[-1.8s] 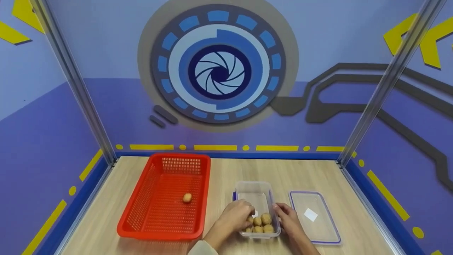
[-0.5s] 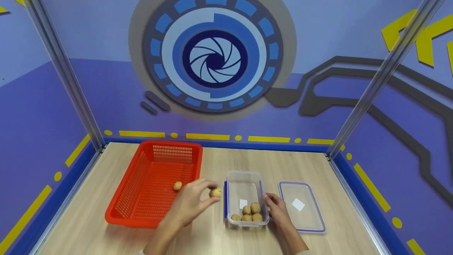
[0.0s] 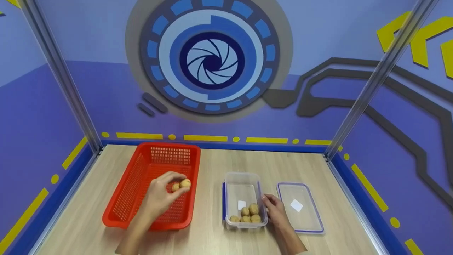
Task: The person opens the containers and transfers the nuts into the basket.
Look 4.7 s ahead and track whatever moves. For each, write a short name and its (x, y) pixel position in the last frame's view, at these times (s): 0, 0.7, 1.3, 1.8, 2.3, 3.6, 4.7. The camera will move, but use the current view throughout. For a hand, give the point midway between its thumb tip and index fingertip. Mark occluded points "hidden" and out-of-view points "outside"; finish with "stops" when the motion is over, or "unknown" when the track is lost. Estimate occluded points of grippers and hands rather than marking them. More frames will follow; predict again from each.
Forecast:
left hand: (191, 186) (185, 177) (189, 176) (188, 177) (187, 178) (194, 172) (250, 195)

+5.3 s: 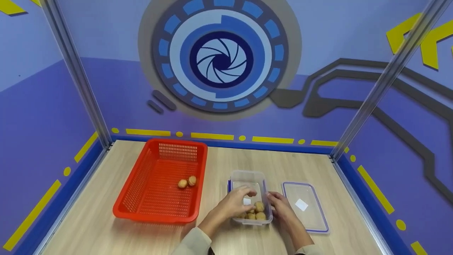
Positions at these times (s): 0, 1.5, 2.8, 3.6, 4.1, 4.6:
walnut: (251, 210) (251, 210) (251, 207) (251, 205) (252, 204) (253, 201)

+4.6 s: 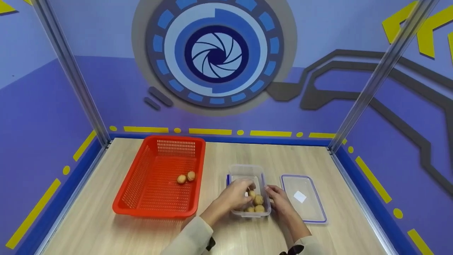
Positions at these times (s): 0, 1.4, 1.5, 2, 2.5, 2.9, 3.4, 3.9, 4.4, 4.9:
walnut: (251, 194) (191, 169) (189, 166) (187, 163) (185, 166) (184, 167) (184, 167) (184, 167) (184, 163) (184, 158)
left hand: (255, 196) (195, 171) (193, 169) (191, 164) (189, 166) (188, 167) (188, 168) (188, 165) (205, 162) (233, 171)

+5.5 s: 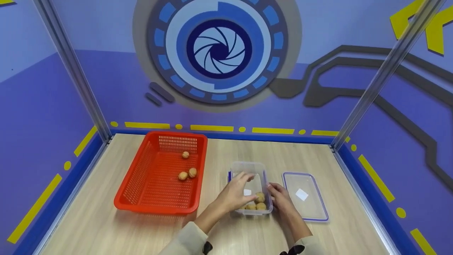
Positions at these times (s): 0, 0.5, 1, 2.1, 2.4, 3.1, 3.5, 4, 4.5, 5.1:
walnut: (260, 198) (260, 198) (260, 198) (260, 198) (261, 198) (260, 199) (259, 198) (259, 197) (259, 195) (247, 189)
left hand: (259, 188) (263, 195) (264, 196) (263, 197) (262, 198) (263, 200) (262, 200) (261, 198) (261, 198) (250, 191)

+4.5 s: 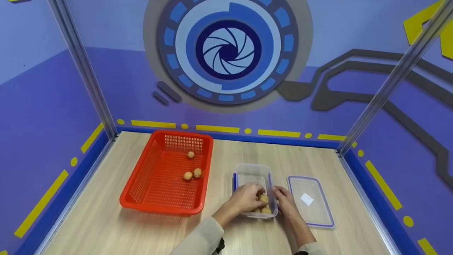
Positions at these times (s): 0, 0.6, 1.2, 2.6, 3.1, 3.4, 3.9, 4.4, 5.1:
walnut: (263, 198) (252, 192) (226, 175) (196, 161) (195, 162) (194, 163) (192, 165) (184, 160) (173, 152)
left hand: (266, 201) (255, 194) (230, 177) (199, 161) (197, 163) (197, 162) (196, 163) (203, 160) (239, 171)

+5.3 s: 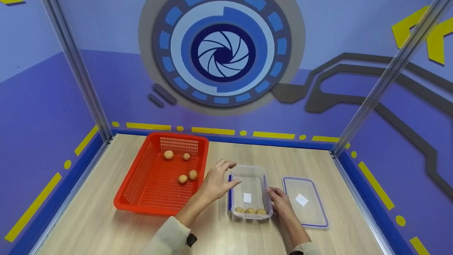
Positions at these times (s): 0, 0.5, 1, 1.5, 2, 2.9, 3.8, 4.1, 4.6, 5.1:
walnut: (260, 211) (260, 211) (260, 211) (260, 211) (260, 211) (261, 210) (260, 207) (260, 206) (260, 204) (255, 199)
left hand: (241, 174) (258, 190) (264, 204) (265, 210) (265, 212) (263, 213) (261, 210) (262, 209) (263, 207) (260, 202)

